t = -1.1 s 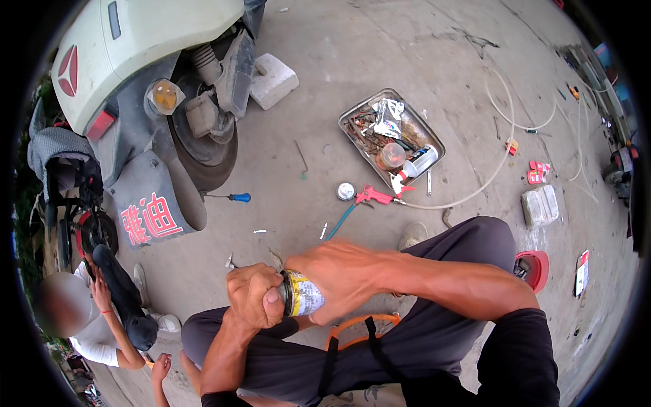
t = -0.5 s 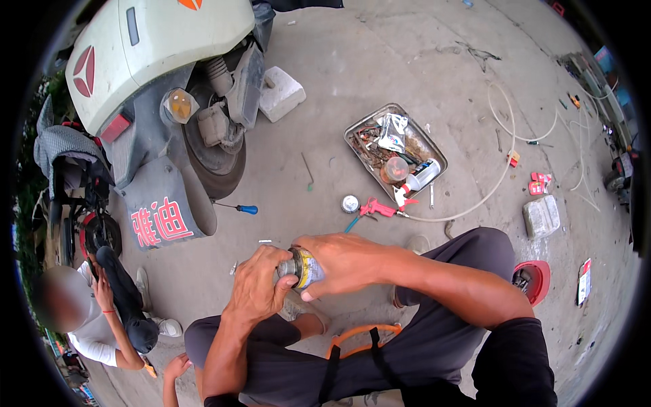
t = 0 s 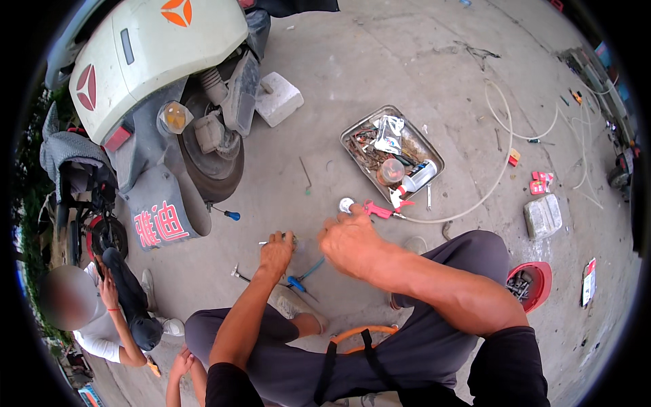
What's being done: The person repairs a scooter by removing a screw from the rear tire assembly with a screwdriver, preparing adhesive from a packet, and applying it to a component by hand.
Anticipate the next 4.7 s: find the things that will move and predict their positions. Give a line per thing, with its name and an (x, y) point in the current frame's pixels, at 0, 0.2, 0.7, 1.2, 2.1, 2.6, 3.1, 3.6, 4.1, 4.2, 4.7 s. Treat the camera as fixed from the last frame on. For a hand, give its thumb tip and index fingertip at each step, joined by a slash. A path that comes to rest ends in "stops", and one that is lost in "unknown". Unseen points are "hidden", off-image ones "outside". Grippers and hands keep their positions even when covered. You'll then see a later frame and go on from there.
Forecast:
small adhesive can with yellow label: (289, 242) (287, 246) (286, 242) (286, 242) (279, 243) (375, 155) stops
left hand: (293, 247)/(288, 239) (288, 248)/(285, 237) (311, 283)/(309, 271) (319, 279)/(316, 271) (299, 244)/(279, 235) (365, 181)/(347, 168) (314, 207)/(306, 195) (325, 204)/(319, 196) (374, 210)/(369, 203) (370, 212)/(365, 205) (325, 227)/(321, 219)
right hand: (337, 250)/(336, 243) (345, 234)/(346, 228) (351, 224)/(344, 218) (353, 191)/(355, 170) (328, 242)/(321, 224) (338, 248)/(331, 231) (346, 266)/(343, 251) (347, 262)/(343, 246) (345, 264)/(344, 249) (344, 262)/(343, 247) (332, 221)/(325, 210)

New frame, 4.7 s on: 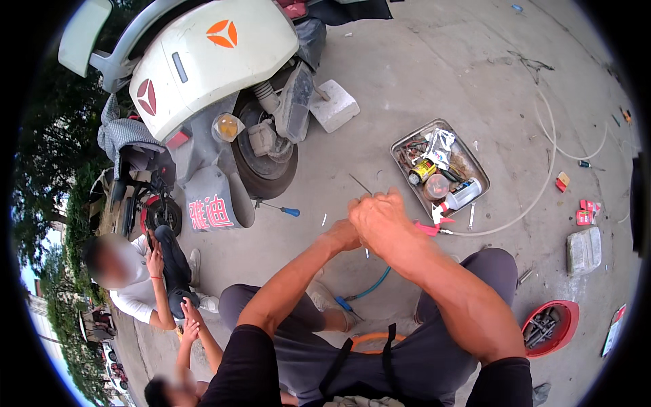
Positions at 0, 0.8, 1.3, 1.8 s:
left hand: (367, 233)/(366, 226) (297, 248)/(299, 248) (292, 251)/(294, 249) (289, 256)/(289, 263)
right hand: (368, 229)/(363, 218) (372, 213)/(367, 210) (372, 198)/(378, 189) (399, 161)/(410, 146)

